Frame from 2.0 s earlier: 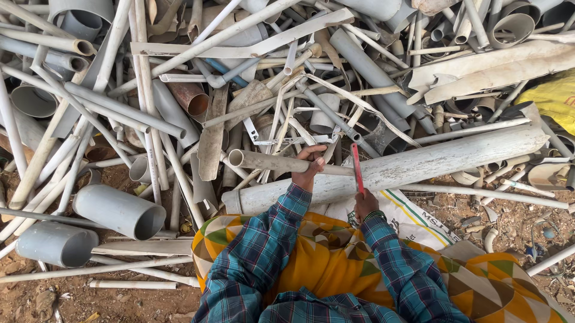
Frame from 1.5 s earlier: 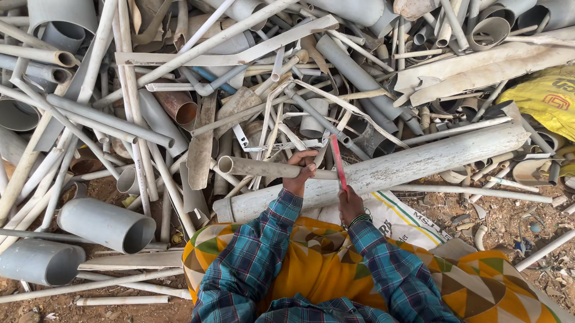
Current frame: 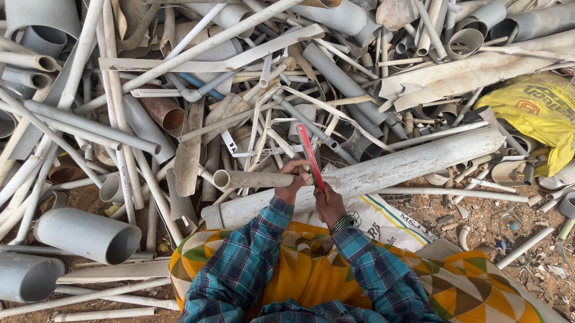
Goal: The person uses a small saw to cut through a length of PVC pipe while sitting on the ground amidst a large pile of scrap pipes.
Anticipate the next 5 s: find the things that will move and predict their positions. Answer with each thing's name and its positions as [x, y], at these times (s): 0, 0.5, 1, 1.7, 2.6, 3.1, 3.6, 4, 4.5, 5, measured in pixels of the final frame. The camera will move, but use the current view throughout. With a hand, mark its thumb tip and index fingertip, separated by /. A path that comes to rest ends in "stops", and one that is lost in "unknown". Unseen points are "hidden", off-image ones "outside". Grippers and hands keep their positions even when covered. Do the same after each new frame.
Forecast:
short dirty beige PVC pipe: [271, 180] [264, 172] [257, 169] [259, 172] [248, 170] [242, 164] [263, 173] [257, 169] [259, 170] [265, 168]
small red saw blade: [312, 161] [315, 163] [323, 163] [317, 168] [316, 169] [336, 189] [324, 164] [321, 170] [312, 170] [305, 168]
left hand: [308, 175]/[309, 163] [297, 166]/[296, 155] [293, 162]/[292, 151] [292, 162]/[291, 151] [277, 158]/[275, 149] [270, 153]/[266, 148] [300, 164]/[298, 156] [292, 161]/[285, 150] [295, 164]/[288, 151] [299, 164]/[290, 149]
right hand: [327, 192]/[324, 194] [323, 190]/[321, 193] [325, 189]/[322, 191] [320, 190]/[321, 193] [321, 192]/[320, 192] [335, 197]/[333, 201] [320, 189]/[318, 191] [319, 196]/[318, 195] stops

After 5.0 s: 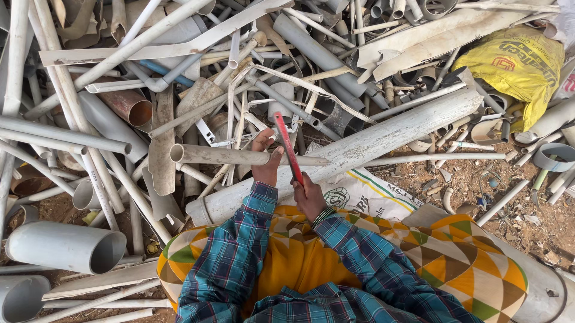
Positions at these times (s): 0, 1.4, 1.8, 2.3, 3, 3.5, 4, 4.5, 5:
short dirty beige PVC pipe: [247, 158] [244, 157] [242, 156] [239, 155] [237, 156] [233, 154] [239, 155] stops
small red saw blade: [289, 152] [285, 152] [289, 154] [284, 153] [325, 158] [322, 156] stops
left hand: [282, 149]/[271, 134] [276, 155]/[255, 126] [276, 156]/[254, 126] [274, 155]/[257, 126] [269, 152]/[251, 125] [263, 150]/[246, 127] [269, 153]/[252, 127] [271, 152]/[255, 126] [273, 153]/[257, 127]
right hand: [305, 180]/[302, 180] [300, 182]/[298, 183] [299, 183]/[297, 185] [299, 181]/[296, 181] [318, 178]/[315, 180] [315, 176]/[313, 177] stops

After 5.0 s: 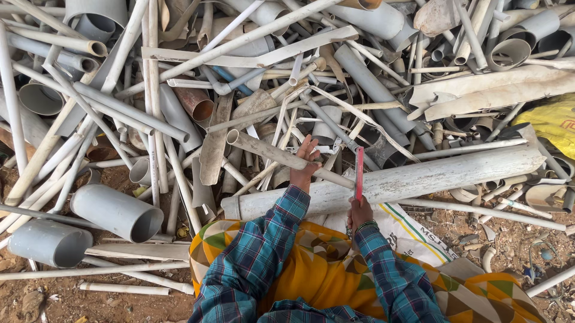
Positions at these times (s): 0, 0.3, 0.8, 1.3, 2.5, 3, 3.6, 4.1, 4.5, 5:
short dirty beige PVC pipe: [287, 160] [284, 157] [288, 158] [288, 163] [296, 170] [293, 171] [295, 170] [286, 168] stops
small red saw blade: [358, 178] [353, 172] [358, 174] [354, 178] [341, 189] [351, 190] [360, 199] [350, 185] [345, 180] [336, 185]
left hand: [317, 165]/[308, 138] [314, 161]/[305, 136] [317, 164]/[309, 138] [316, 167]/[307, 140] [326, 175]/[317, 143] [324, 174]/[316, 143] [326, 173]/[319, 143] [327, 170]/[317, 140] [326, 171]/[318, 139] [324, 172]/[309, 139]
right hand: [348, 196]/[345, 197] [346, 196]/[343, 197] [350, 195]/[346, 197] [343, 199]/[349, 196] [351, 218]/[359, 199] [351, 217]/[360, 197] [353, 215]/[361, 197] [351, 210]/[360, 189] [347, 203]/[358, 179] [344, 212]/[352, 188]

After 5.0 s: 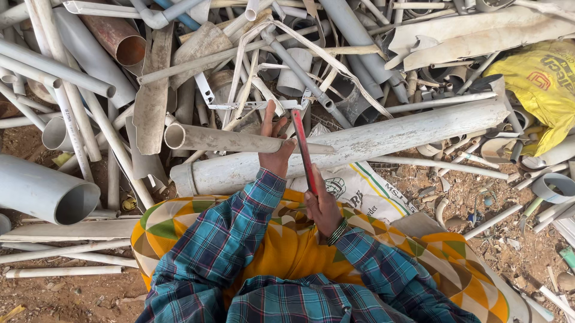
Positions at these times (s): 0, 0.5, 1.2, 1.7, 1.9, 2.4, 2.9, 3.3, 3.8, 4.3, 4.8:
short dirty beige PVC pipe: [247, 143] [258, 140] [253, 140] [257, 141] [257, 142] [245, 140] [243, 137] [250, 140] [250, 138] [256, 138] [256, 137]
small red saw blade: [305, 157] [306, 155] [327, 161] [324, 158] [313, 150] [320, 148] [328, 155] [319, 150] [332, 153] [336, 159] [340, 161]
left hand: [292, 144]/[272, 106] [297, 143]/[278, 106] [290, 141]/[269, 109] [296, 143]/[277, 109] [293, 141]/[272, 108] [286, 138]/[265, 108] [281, 135]/[263, 109] [287, 138]/[270, 110] stops
right hand: [315, 187]/[324, 160] [313, 184]/[323, 160] [319, 181]/[331, 159] [319, 178]/[330, 156] [316, 176]/[328, 150] [318, 175]/[331, 151] [319, 179]/[331, 155] [318, 179]/[331, 153] [322, 175]/[335, 154] [324, 177]/[338, 157] [326, 179]/[339, 160]

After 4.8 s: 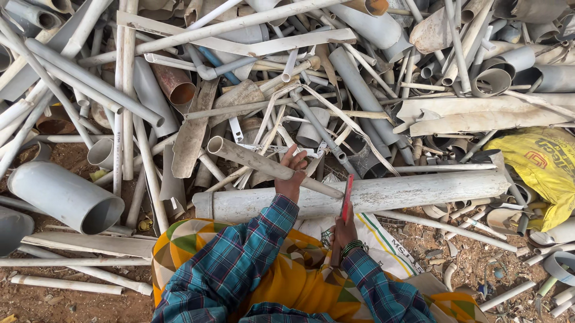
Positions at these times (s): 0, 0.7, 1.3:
small red saw blade: [346, 205] [318, 187] [336, 192]
right hand: [330, 220]/[345, 204] [318, 219]/[332, 196] [323, 218]/[338, 199]

